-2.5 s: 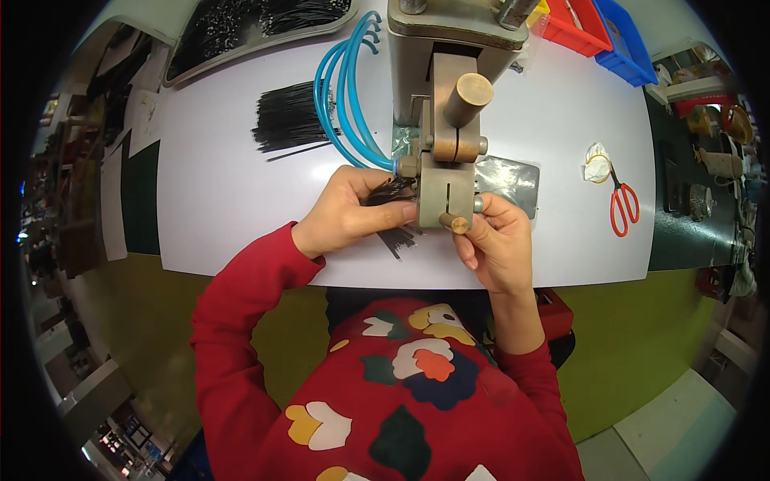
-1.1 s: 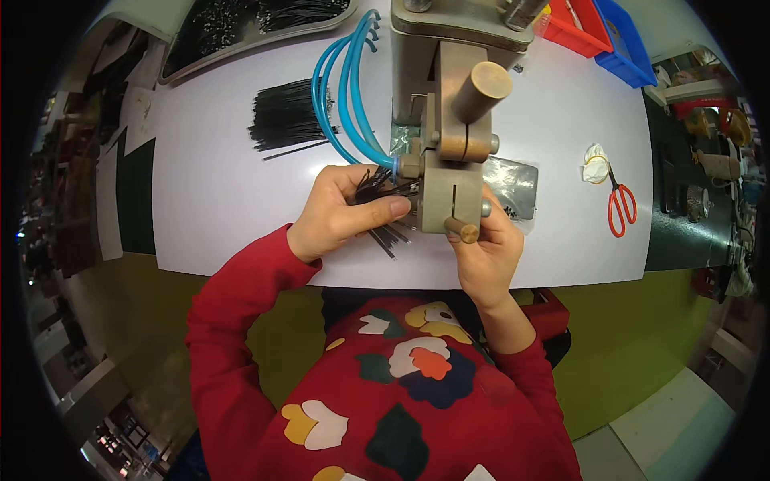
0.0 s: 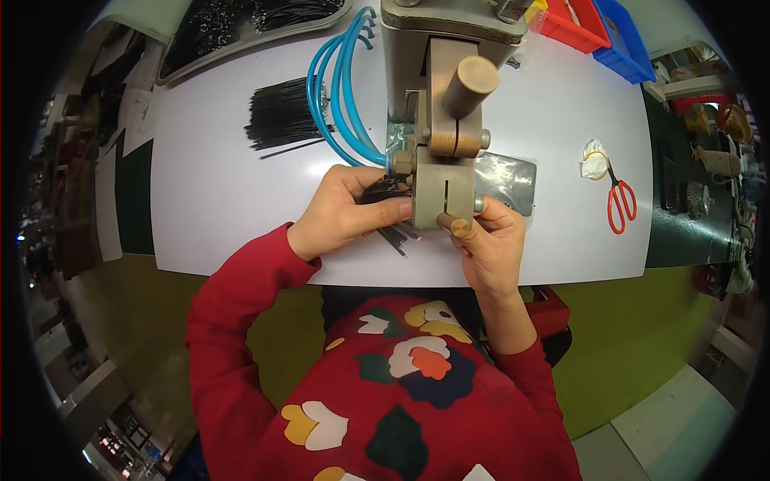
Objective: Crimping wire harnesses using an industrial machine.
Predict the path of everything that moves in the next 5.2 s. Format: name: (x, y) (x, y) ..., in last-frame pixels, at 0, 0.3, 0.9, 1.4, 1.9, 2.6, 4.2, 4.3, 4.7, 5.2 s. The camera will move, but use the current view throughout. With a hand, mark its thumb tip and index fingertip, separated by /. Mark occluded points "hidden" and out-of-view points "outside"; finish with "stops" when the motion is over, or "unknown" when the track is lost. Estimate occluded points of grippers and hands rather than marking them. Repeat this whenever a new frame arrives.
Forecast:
bundle of short black wires: (383, 200) (384, 198) (367, 200) (376, 195) (381, 195) (376, 198) (366, 170) (345, 169) (362, 164) (354, 173)
left hand: (408, 208)/(414, 197) (406, 206)/(415, 192) (393, 213)/(398, 203) (403, 204)/(410, 187) (403, 206)/(408, 194) (404, 203)/(421, 185) (404, 168)/(401, 176) (382, 174)/(380, 182) (374, 181)/(381, 176) (369, 188)/(373, 191)
right hand: (452, 217)/(448, 210) (458, 247)/(451, 248) (525, 220)/(527, 216) (446, 215)/(450, 213) (438, 214)/(440, 210) (525, 219)/(527, 216) (724, 370)/(746, 339) (721, 351)/(754, 299) unknown

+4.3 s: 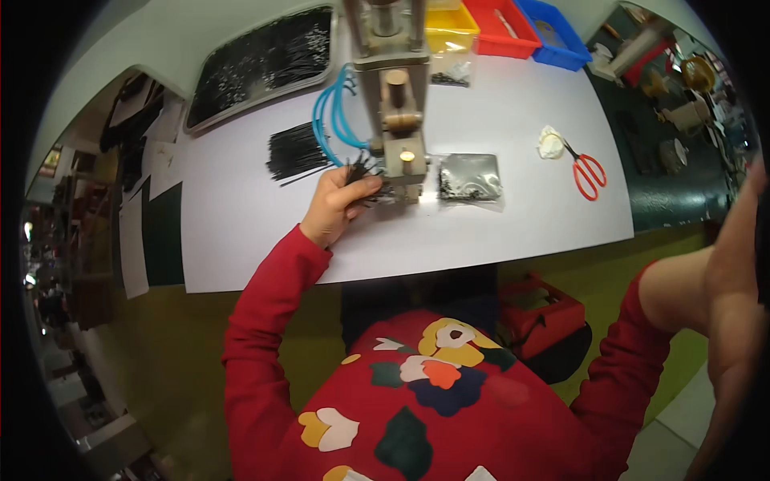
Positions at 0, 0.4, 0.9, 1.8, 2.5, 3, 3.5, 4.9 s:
bundle of short black wires: (362, 178) (376, 176) (370, 183) (384, 193) (390, 199) stops
left hand: (390, 180)/(389, 188) (385, 188)/(392, 186) (381, 194)/(385, 197) (396, 195)/(401, 198) (407, 202)/(415, 195) (409, 203)/(417, 197) stops

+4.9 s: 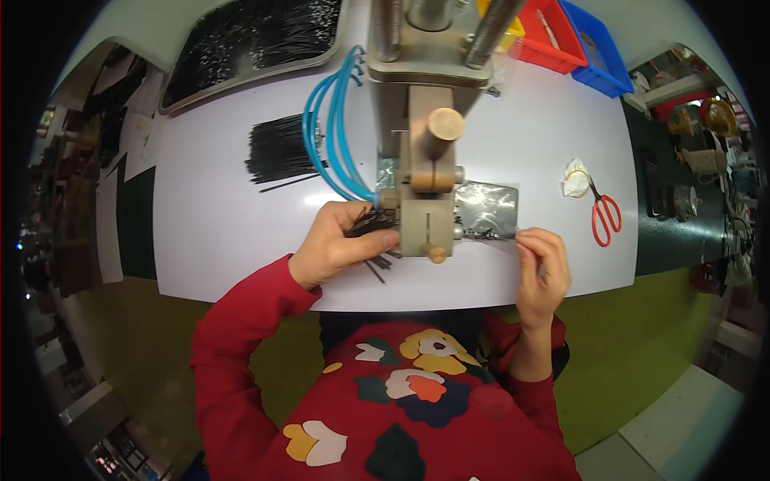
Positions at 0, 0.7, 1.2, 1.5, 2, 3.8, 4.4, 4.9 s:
right hand: (518, 244)/(522, 241) (509, 245)/(512, 240) (425, 243)/(430, 239) (422, 246)/(431, 237) (435, 242)/(436, 238) (426, 245)/(426, 240) (423, 245)/(424, 241) (447, 243)/(450, 239)

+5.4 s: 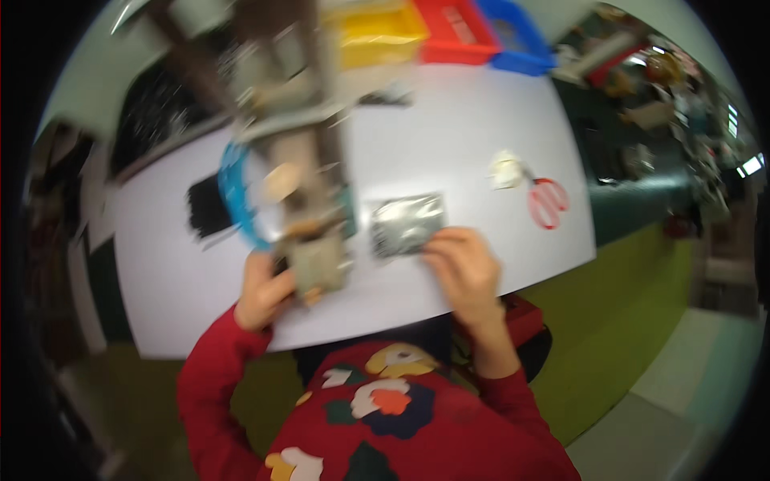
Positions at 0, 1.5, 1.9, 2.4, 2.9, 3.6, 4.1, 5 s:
bundle of short black wires: (280, 267) (298, 272) stops
left hand: (295, 268)/(308, 251) (315, 272)/(323, 263) (315, 271)/(326, 262) (308, 275)/(321, 263) (312, 276)/(319, 265) (318, 269)/(321, 263) (320, 269)/(326, 261) (314, 270)/(319, 261)
right hand: (436, 253)/(438, 249) (349, 272)/(348, 270) (360, 269)/(359, 265) (431, 247)/(432, 243) (430, 251)/(435, 249) (346, 271)/(347, 266) (345, 274)/(348, 265) (351, 272)/(352, 268)

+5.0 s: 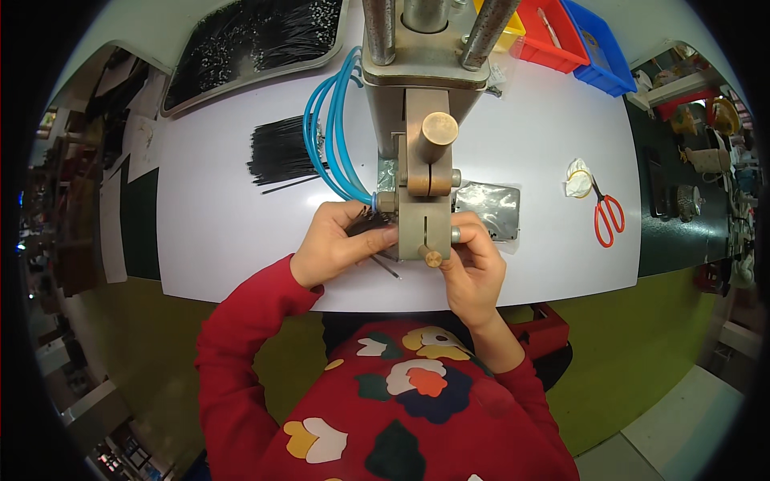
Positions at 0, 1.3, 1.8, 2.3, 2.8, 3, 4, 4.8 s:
bundle of short black wires: (371, 227) (373, 231) (373, 227) (370, 266) (376, 322) (383, 318) (371, 221) (366, 221)
left hand: (394, 233)/(398, 226) (396, 238)/(396, 230) (399, 234)/(405, 228) (387, 272)/(387, 268) (405, 326)/(392, 325) (409, 321)/(389, 321) (384, 237)/(385, 238) (389, 234)/(396, 227)
right hand: (433, 244)/(436, 240) (438, 243)/(436, 241) (457, 243)/(452, 252) (428, 294)/(420, 293) (426, 312)/(418, 310) (427, 325)/(419, 320) (515, 242)/(518, 239) (429, 240)/(431, 240)

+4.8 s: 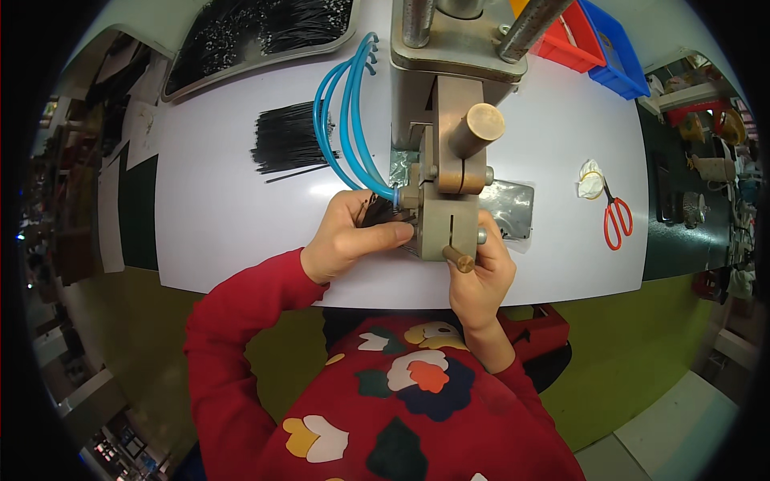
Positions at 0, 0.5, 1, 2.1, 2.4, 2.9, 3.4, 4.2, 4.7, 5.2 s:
bundle of short black wires: (378, 214) (381, 216) (385, 221) (375, 217) (379, 214) (380, 212) (385, 214) (387, 214) (378, 216) (381, 309)
left hand: (401, 229)/(408, 222) (405, 231)/(412, 221) (404, 232)/(415, 222) (398, 231)/(409, 216) (403, 230)/(416, 213) (403, 233)/(411, 220) (409, 229)/(419, 213) (409, 231)/(417, 221) (401, 243)/(403, 239) (410, 310)/(399, 308)
right hand: (443, 236)/(445, 236) (439, 239)/(440, 235) (456, 240)/(450, 236) (521, 245)/(525, 242) (485, 259)/(487, 255) (441, 243)/(442, 234) (440, 240)/(441, 236) (469, 239)/(459, 242) (467, 265)/(463, 271) (430, 295)/(426, 291)

